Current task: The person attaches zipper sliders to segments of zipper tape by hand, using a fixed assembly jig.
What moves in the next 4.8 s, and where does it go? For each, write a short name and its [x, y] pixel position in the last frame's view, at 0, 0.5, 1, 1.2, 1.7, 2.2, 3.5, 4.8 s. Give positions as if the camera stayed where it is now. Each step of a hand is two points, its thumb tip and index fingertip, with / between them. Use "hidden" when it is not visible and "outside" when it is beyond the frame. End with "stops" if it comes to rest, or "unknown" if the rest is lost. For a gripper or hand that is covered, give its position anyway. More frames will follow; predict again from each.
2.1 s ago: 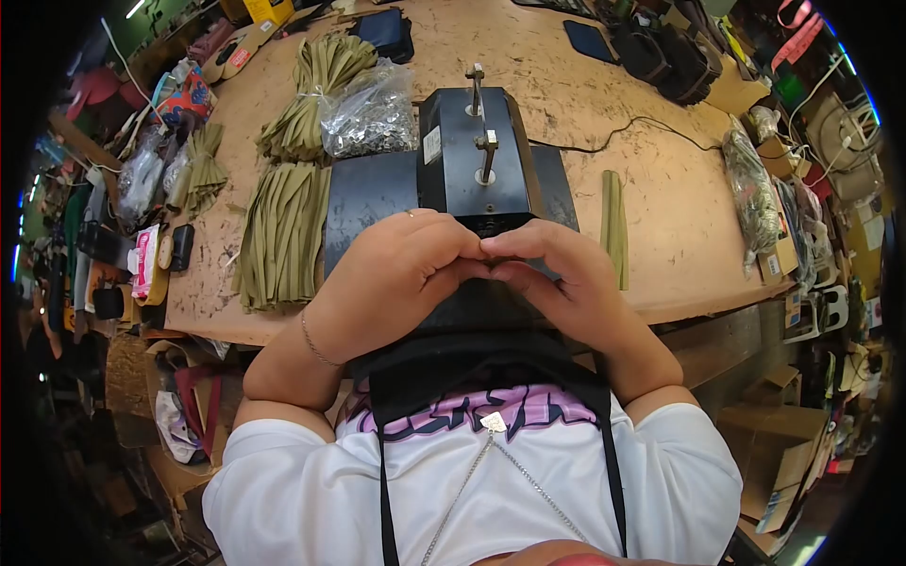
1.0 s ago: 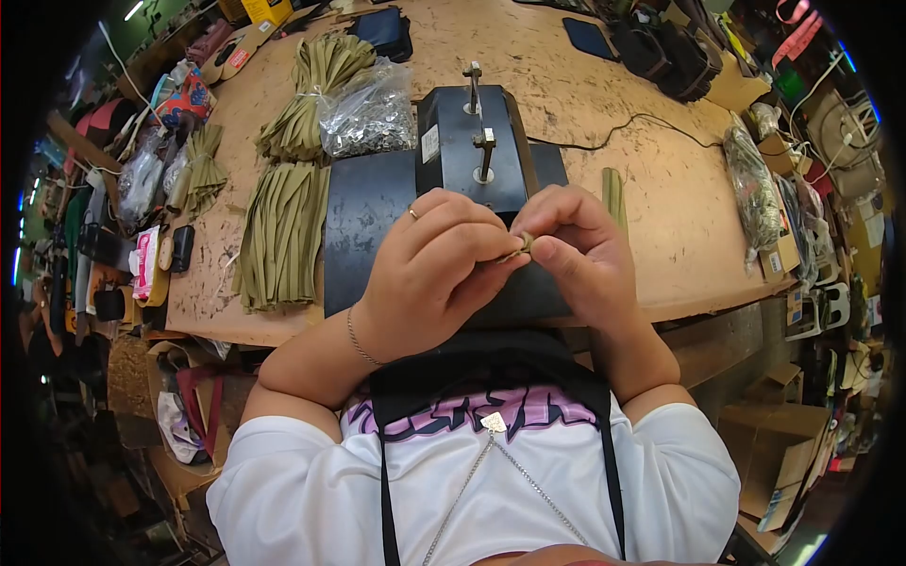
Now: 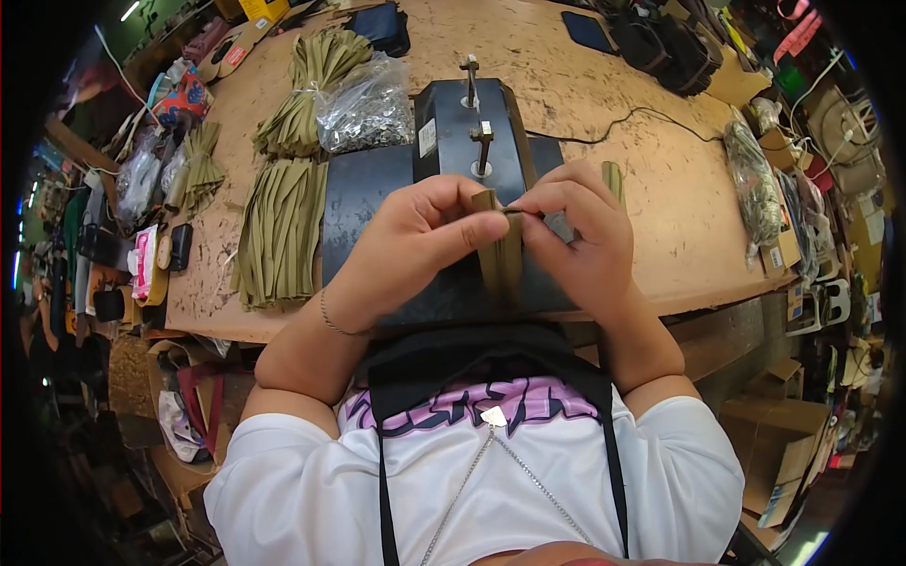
olive zipper tape segment: [500, 252] [492, 260] [456, 193] [442, 178] [451, 183] [487, 193] [463, 180] [515, 229]
left hand: [498, 223]/[497, 218] [494, 228]/[495, 203] [446, 128]/[445, 113] [440, 99]/[440, 91] [463, 104]/[465, 95] [476, 164]/[482, 146] [460, 94]/[464, 85] [491, 190]/[507, 158]
right hand: [521, 221]/[526, 207] [517, 234]/[522, 223] [521, 195]/[522, 209] [538, 189]/[536, 216] [537, 192]/[537, 218] [509, 171]/[510, 163] [510, 188]/[519, 208] [518, 186]/[519, 189]

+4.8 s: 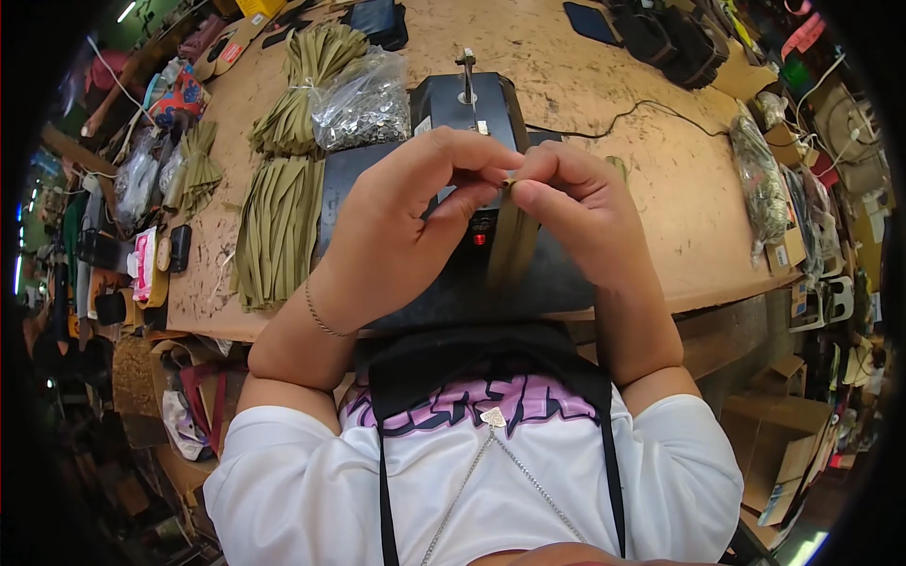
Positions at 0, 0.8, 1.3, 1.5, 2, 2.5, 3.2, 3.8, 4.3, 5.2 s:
olive zipper tape segment: [512, 238] [495, 234] [506, 228] [511, 239] [500, 184] [497, 180] [500, 185] [508, 201] [530, 235] [614, 208]
small stack of olive zipper tapes: [619, 170] [619, 170] [619, 170] [619, 170] [619, 170] [619, 170] [619, 170] [619, 170] [619, 170] [613, 220]
left hand: [487, 197]/[503, 163] [488, 203]/[486, 197] [490, 199]/[486, 184] [497, 205]/[495, 189] [442, 178]/[423, 175] [451, 106]/[442, 95] [426, 104]/[396, 132] [502, 133]/[491, 124] [506, 200]/[489, 191] [290, 208]/[285, 202]
right hand: [516, 192]/[517, 194] [511, 197]/[515, 179] [515, 211]/[523, 159] [527, 202]/[523, 180] [488, 104]/[484, 91] [491, 92]/[487, 83] [487, 99]/[484, 87] [535, 115]/[536, 98] [517, 264]/[512, 235] [611, 189]/[631, 178]

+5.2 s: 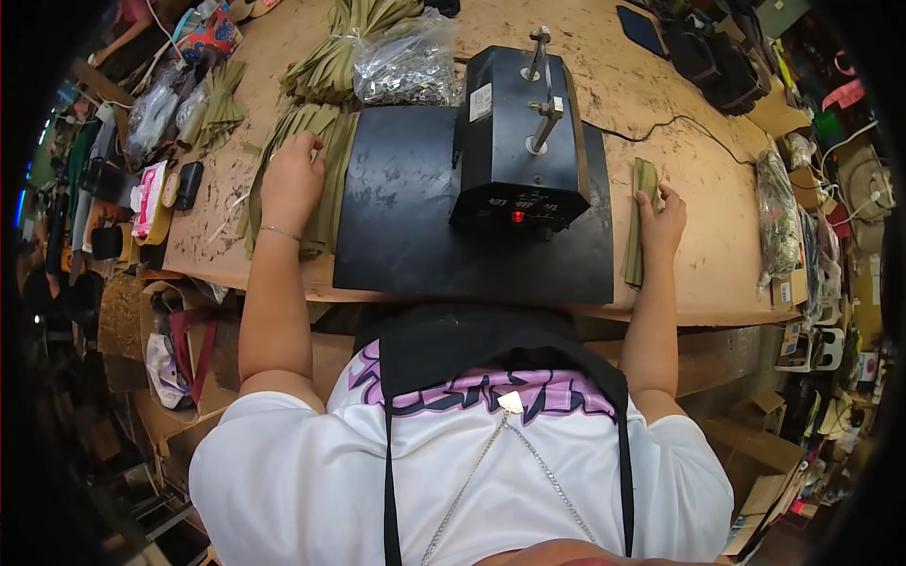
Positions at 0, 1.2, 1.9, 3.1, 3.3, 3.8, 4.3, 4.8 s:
small stack of olive zipper tapes: [640, 224] [677, 241] [751, 328] [655, 209] stops
white tying string: [231, 216] [554, 186] [711, 268] [709, 191] [696, 182] [700, 195] [690, 206] [682, 207]
left hand: [318, 155]/[313, 148] [627, 312]/[633, 308] [678, 225]/[679, 220] [632, 226]/[639, 225] [631, 230]/[637, 227] [640, 228]/[651, 197] [638, 230]/[648, 194] [653, 279]/[684, 249]
right hand: [642, 194]/[662, 187] [690, 211]/[688, 213] [762, 313]/[760, 315] [671, 183]/[676, 181] [670, 192]/[673, 182] [676, 211]/[680, 200] [660, 230]/[666, 229] [690, 221]/[689, 219]

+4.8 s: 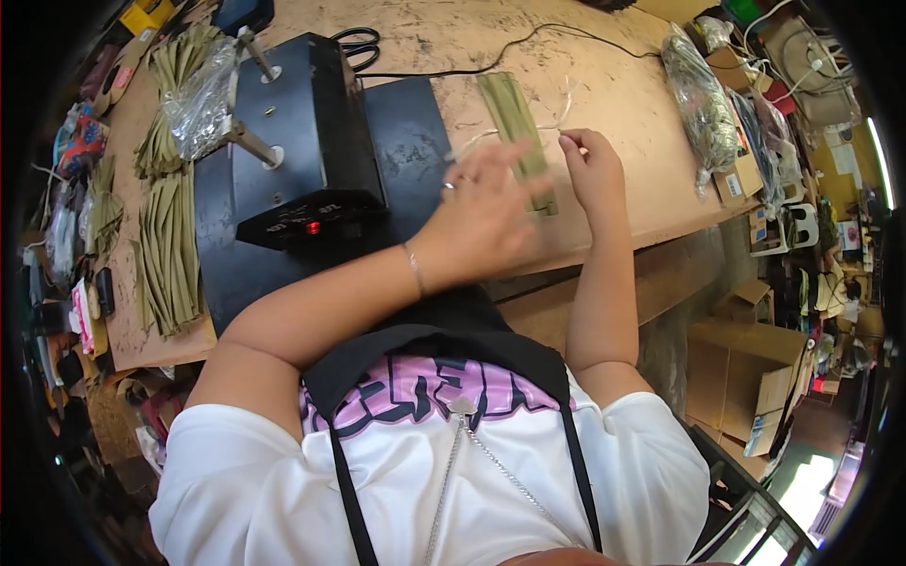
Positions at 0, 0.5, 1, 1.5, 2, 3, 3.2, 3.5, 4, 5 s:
white tying string: [552, 126] [542, 109] [553, 118] stops
olive zipper tape segment: hidden hidden hidden [161, 242] [304, 289] [269, 283] [286, 320] [287, 312] [270, 315] [256, 309]
left hand: [521, 231]/[549, 181] [145, 215]/[151, 210] [192, 236]/[184, 241] [153, 236]/[158, 240] [267, 340]/[254, 320] [240, 269]/[245, 248] [258, 288]/[256, 270] [261, 269]/[249, 264] [255, 273]/[264, 263] [233, 254]/[248, 256]
right hand: [566, 140]/[567, 137] [507, 151]/[497, 142] [346, 393]/[322, 350] [300, 389]/[284, 353] [270, 278]/[227, 246] [274, 282]/[253, 226] [271, 266]/[261, 246] [281, 233]/[277, 221] [275, 261]/[254, 261] [269, 240]/[246, 239]

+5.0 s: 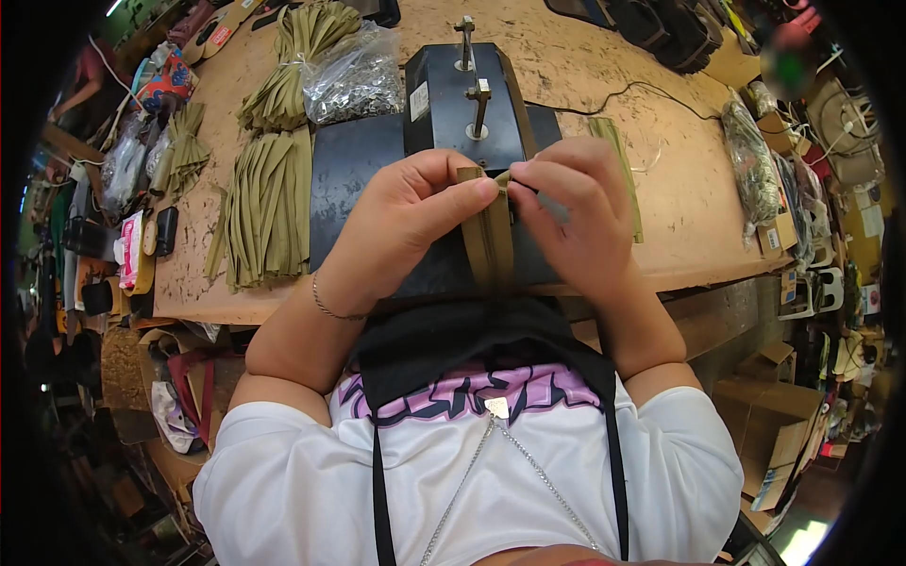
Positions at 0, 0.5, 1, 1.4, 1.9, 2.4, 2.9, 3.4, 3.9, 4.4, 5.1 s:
olive zipper tape segment: [488, 238] [491, 235] [481, 211] [445, 131] [462, 144] [461, 134] [482, 128] [463, 137] [464, 132] [464, 131] [492, 160]
left hand: [488, 184]/[490, 192] [490, 218]/[482, 196] [474, 182]/[479, 164] [440, 66]/[439, 53] [460, 65]/[461, 57] [458, 73]/[458, 62] [461, 94]/[469, 74] [452, 55]/[460, 46] [455, 55]/[463, 44] [441, 79]/[450, 63] [470, 119]/[480, 94]
right hand: [518, 185]/[524, 172] [512, 213]/[515, 200] [504, 182]/[504, 176] [518, 159]/[515, 172] [518, 158]/[518, 181] [494, 90]/[501, 86] [497, 90]/[511, 97] [490, 165]/[527, 178] [490, 162]/[528, 177] [505, 110]/[521, 99] [503, 139]/[519, 124]

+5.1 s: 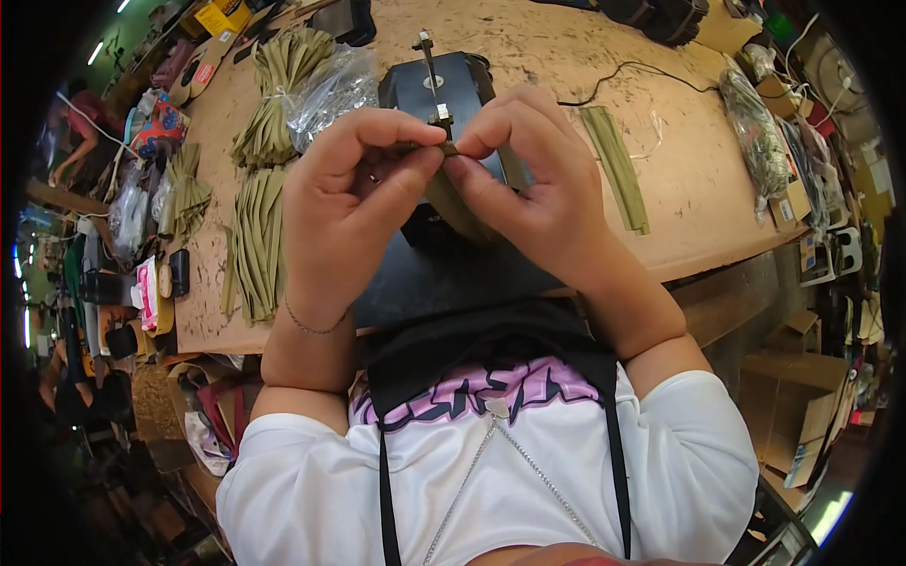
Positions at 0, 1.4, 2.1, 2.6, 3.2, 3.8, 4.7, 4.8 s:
olive zipper tape segment: [453, 198] [473, 216] [471, 227] [485, 231] [463, 261] [452, 178] [475, 161] [475, 160]
left hand: [424, 159]/[428, 133] [437, 216]/[444, 208] [445, 191]/[459, 145] [443, 203]/[467, 184] [463, 213]/[465, 205] [432, 182]/[424, 167] [381, 145]/[373, 144] [389, 138]/[379, 138]
right hand: [465, 171]/[477, 154] [478, 203]/[477, 185] [470, 189]/[469, 188] [478, 193]/[483, 195] [478, 197]/[488, 187] [457, 193]/[451, 135] [447, 84]/[440, 72] [448, 81]/[439, 70]

